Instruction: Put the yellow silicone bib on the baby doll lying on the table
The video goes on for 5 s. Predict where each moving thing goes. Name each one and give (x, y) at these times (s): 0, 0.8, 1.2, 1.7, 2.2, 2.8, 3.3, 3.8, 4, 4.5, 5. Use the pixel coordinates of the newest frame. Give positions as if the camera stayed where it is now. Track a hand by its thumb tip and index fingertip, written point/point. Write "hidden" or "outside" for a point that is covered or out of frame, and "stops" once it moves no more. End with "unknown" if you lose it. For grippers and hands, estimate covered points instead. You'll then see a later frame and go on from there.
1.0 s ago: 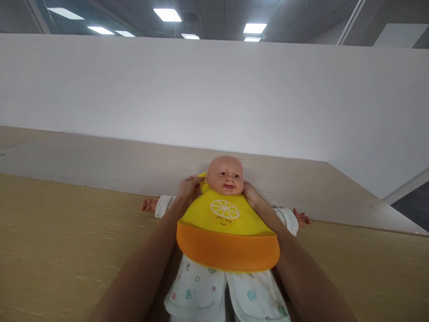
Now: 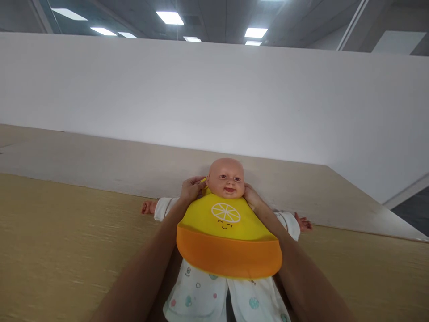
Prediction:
left hand: (211, 183)/(209, 180) (211, 184)/(208, 184) (205, 180)/(201, 175) (203, 180)/(203, 174) (209, 182)/(208, 187) (210, 191)/(198, 194) (205, 185)/(199, 190) (203, 182)/(202, 183) (208, 184)/(205, 184) (206, 182)/(208, 183) (203, 188)/(209, 189)

